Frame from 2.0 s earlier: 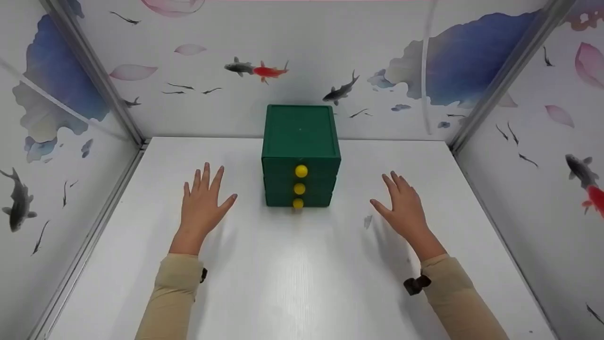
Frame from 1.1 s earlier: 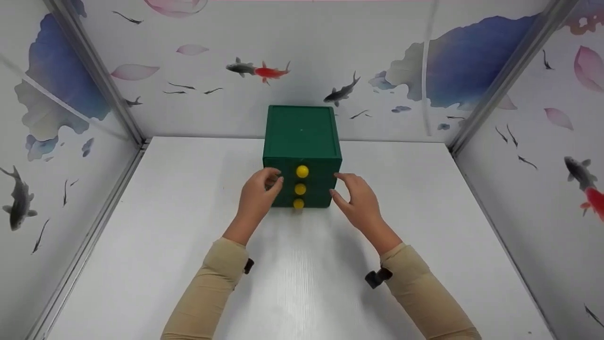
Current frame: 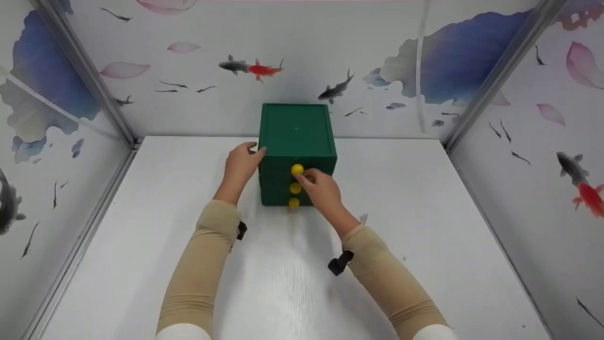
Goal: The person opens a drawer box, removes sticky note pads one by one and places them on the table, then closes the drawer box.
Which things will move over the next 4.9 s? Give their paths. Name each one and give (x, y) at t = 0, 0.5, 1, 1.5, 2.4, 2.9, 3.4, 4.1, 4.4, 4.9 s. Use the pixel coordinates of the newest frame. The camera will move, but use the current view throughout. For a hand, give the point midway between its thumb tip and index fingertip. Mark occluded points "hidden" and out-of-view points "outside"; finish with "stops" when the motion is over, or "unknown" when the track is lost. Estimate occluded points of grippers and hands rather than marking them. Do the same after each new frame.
green drawer with yellow knob: (297, 167) (297, 167) (296, 171) (297, 177) (296, 190) (298, 197) stops
right hand: (302, 177) (300, 173) (300, 179) (300, 189) (298, 211) (300, 221) (300, 225) (304, 239) (307, 234) (313, 193)

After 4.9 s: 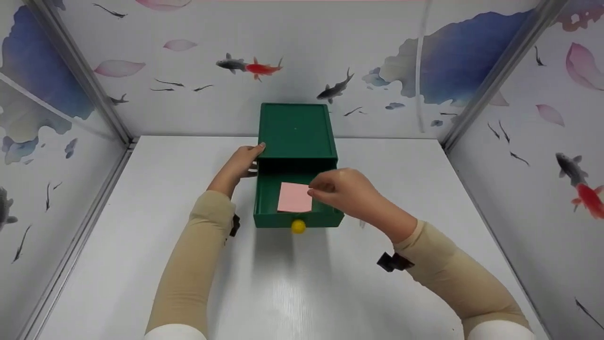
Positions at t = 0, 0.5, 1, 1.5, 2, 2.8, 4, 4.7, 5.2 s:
pink sticky note pad: (294, 197) (294, 197) (295, 198) (293, 200) (290, 202) (290, 198) (359, 173) (371, 183) (364, 191)
right hand: (313, 195) (305, 189) (302, 191) (299, 194) (296, 199) (305, 195) (374, 170) (380, 177) (369, 190)

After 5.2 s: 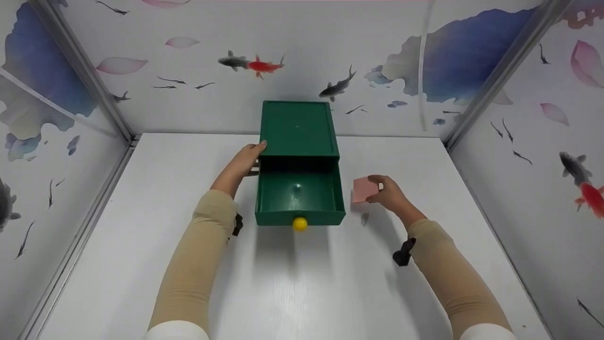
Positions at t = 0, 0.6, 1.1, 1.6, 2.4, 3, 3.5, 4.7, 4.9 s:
green drawer with yellow knob: (300, 199) (300, 199) (300, 199) (300, 199) (300, 199) (300, 199) (300, 196) (297, 173) (298, 171)
right hand: (371, 189) (369, 194) (370, 197) (369, 194) (357, 200) (345, 215) (344, 212) (338, 177) (338, 174)

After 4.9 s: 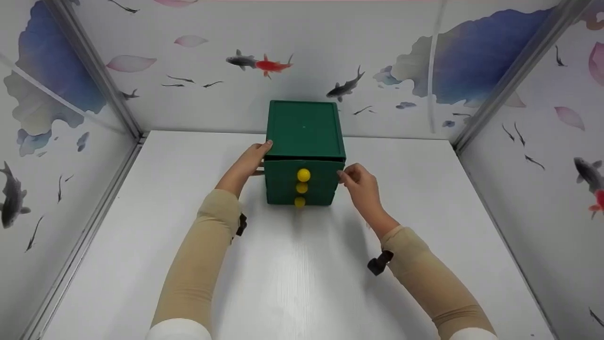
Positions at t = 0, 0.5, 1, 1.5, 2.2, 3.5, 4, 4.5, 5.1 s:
green drawer with yellow knob: (302, 187) (302, 187) (302, 187) (302, 187) (303, 185) (303, 194) (302, 196) (303, 198) (302, 203)
right hand: (344, 175) (344, 172) (338, 173) (320, 190) (306, 192) (305, 210) (305, 214) (304, 218) (304, 225)

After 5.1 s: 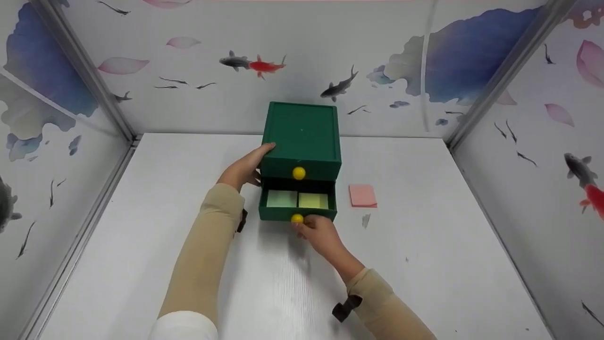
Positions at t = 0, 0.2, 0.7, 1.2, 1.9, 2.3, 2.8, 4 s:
green drawer with yellow knob: (297, 203) (300, 202) (303, 204) (304, 209) (305, 216) stops
right hand: (300, 225) (303, 224) (307, 227) (307, 236) (307, 250) (309, 253) (311, 245) (296, 205)

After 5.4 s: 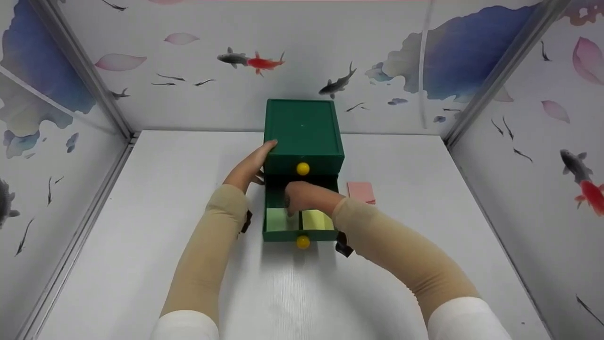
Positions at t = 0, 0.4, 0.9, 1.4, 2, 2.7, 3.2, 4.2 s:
light green sticky note pad: (282, 220) (283, 222) (299, 213) (337, 194) (381, 182) (391, 194) (390, 196) (386, 192)
right hand: (293, 212) (296, 218) (306, 203) (346, 182) (391, 179) (402, 188) (397, 197) (389, 196)

